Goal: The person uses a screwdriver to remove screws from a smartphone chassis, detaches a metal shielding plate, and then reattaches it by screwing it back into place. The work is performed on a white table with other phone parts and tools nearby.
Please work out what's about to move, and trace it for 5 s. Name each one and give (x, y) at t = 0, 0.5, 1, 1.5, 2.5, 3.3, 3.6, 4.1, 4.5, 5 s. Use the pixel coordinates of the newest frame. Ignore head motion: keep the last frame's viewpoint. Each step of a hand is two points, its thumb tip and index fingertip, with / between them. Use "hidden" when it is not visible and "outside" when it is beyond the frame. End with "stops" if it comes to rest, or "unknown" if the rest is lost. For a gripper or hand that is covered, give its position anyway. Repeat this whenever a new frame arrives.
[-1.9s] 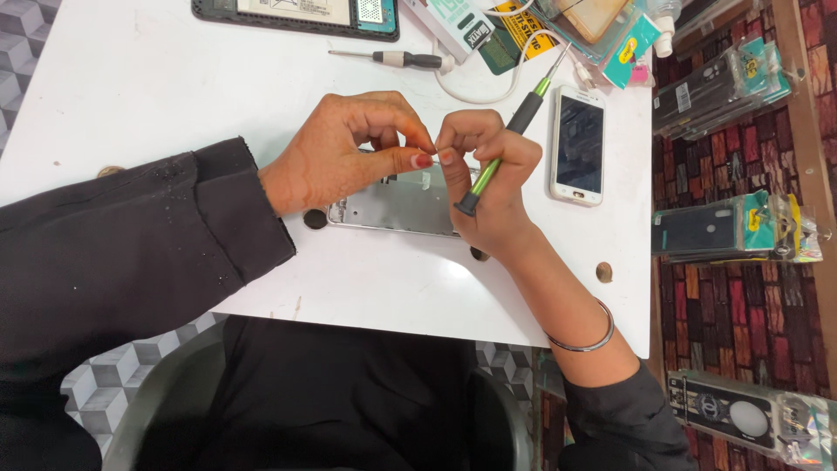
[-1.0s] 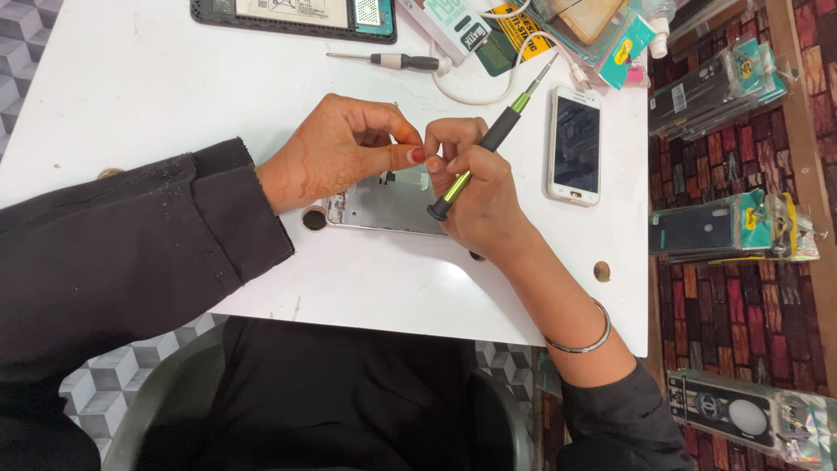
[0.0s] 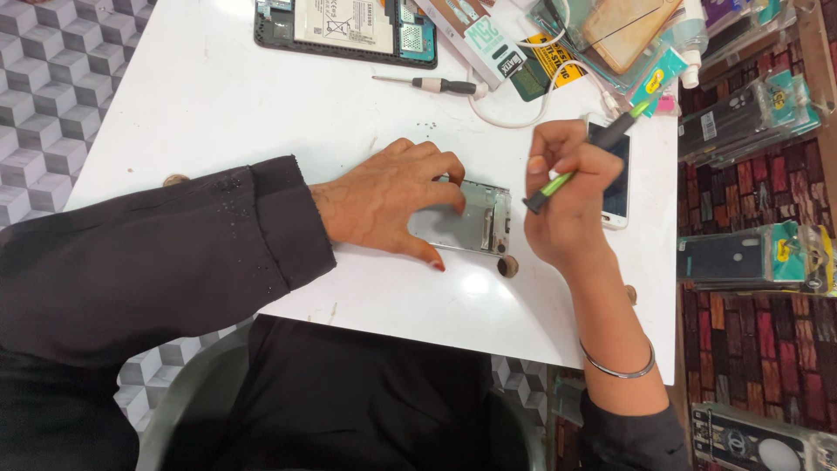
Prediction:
green and black screwdriver: (595, 148) (552, 136) (523, 135) (513, 140) (511, 141) (500, 144) (499, 146) (511, 142) (513, 143) (564, 159)
left hand: (435, 272)/(453, 217) (437, 254)/(452, 201) (440, 255)/(453, 201) (441, 256)/(452, 202) (443, 256)/(454, 202) (442, 255)/(454, 201) (442, 255)/(456, 199) (443, 257)/(454, 203) (443, 257)/(453, 204) (445, 269)/(467, 184)
right hand: (537, 157)/(560, 168) (508, 171)/(526, 156) (509, 203)/(504, 169) (500, 207)/(492, 172) (504, 207)/(491, 172) (496, 214)/(483, 179) (496, 212)/(483, 177) (503, 205)/(492, 172) (500, 204)/(491, 171) (579, 146)/(539, 149)

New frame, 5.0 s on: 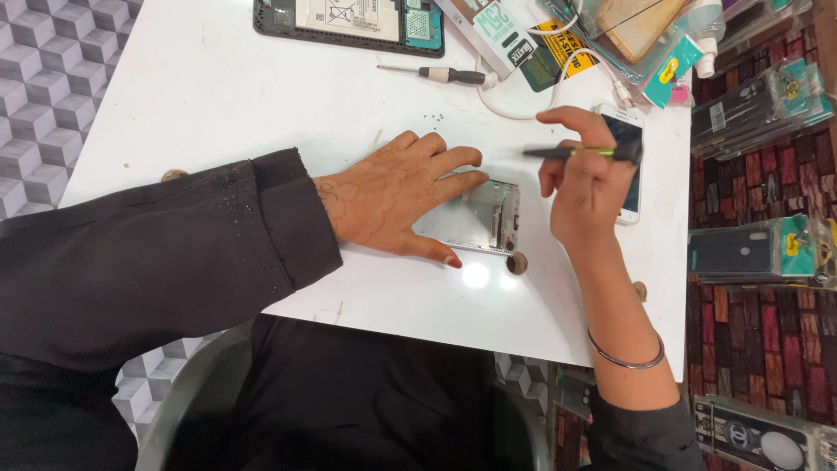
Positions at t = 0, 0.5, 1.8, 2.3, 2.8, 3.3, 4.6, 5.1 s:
green and black screwdriver: (578, 153) (556, 150) (526, 146) (526, 150) (523, 149) (525, 154) (516, 152) (518, 149)
left hand: (454, 265)/(476, 179) (449, 255)/(475, 184) (443, 263)/(460, 195) (445, 262)/(461, 192) (449, 260)/(472, 184) (452, 252)/(468, 189) (416, 115)/(409, 108) (401, 110)/(409, 101)
right hand: (596, 141)/(550, 142) (521, 147)/(537, 134) (514, 155)/(576, 114) (510, 168)/(567, 126) (508, 167)/(555, 124) (507, 165)/(567, 126) (485, 174)/(552, 125) (489, 167)/(552, 123)

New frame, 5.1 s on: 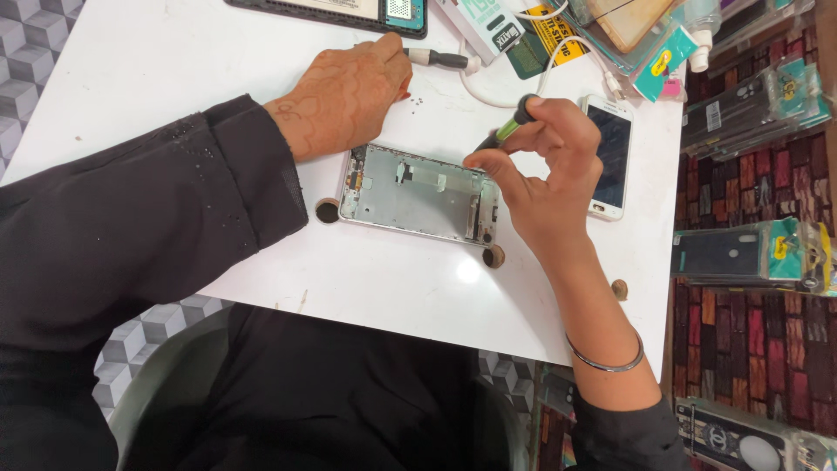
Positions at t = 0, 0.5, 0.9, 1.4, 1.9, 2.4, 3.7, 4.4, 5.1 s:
green and black screwdriver: (501, 133) (510, 134) (500, 142) (501, 138) (512, 142) (518, 150) (520, 148) (534, 149) (532, 153)
left hand: (386, 93)/(395, 84) (372, 85)/(384, 72) (386, 68)/(384, 58) (398, 61)/(385, 66) (405, 85)/(408, 84) (438, 155)/(440, 131) (426, 135)/(445, 99) (400, 32)/(390, 41) (406, 38)/(396, 43)
right hand: (472, 152)/(536, 106) (494, 141)/(558, 110) (503, 149)/(537, 131) (506, 146)/(543, 121) (497, 152)/(556, 128) (514, 156)/(556, 127) (487, 157)/(490, 142) (494, 172)/(498, 159) (495, 170)/(516, 166)

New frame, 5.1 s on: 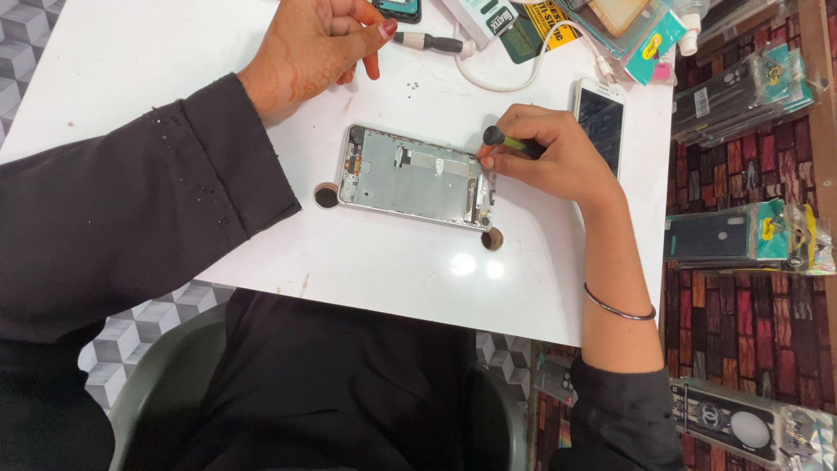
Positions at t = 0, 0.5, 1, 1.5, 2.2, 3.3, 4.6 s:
green and black screwdriver: (522, 145) (521, 141) (513, 145) (508, 149) (513, 143) (510, 150) (501, 156)
left hand: (393, 30)/(383, 36) (395, 33)/(383, 37) (395, 35)/(385, 40) (393, 37)/(385, 44) (394, 41)/(387, 42) (396, 44)/(389, 47) (397, 47)/(389, 52)
right hand: (486, 163)/(507, 159) (485, 158)/(482, 150) (477, 153)/(482, 147) (481, 158)/(477, 150) (486, 148)/(492, 142) (482, 161)/(485, 146) (483, 161)/(481, 148)

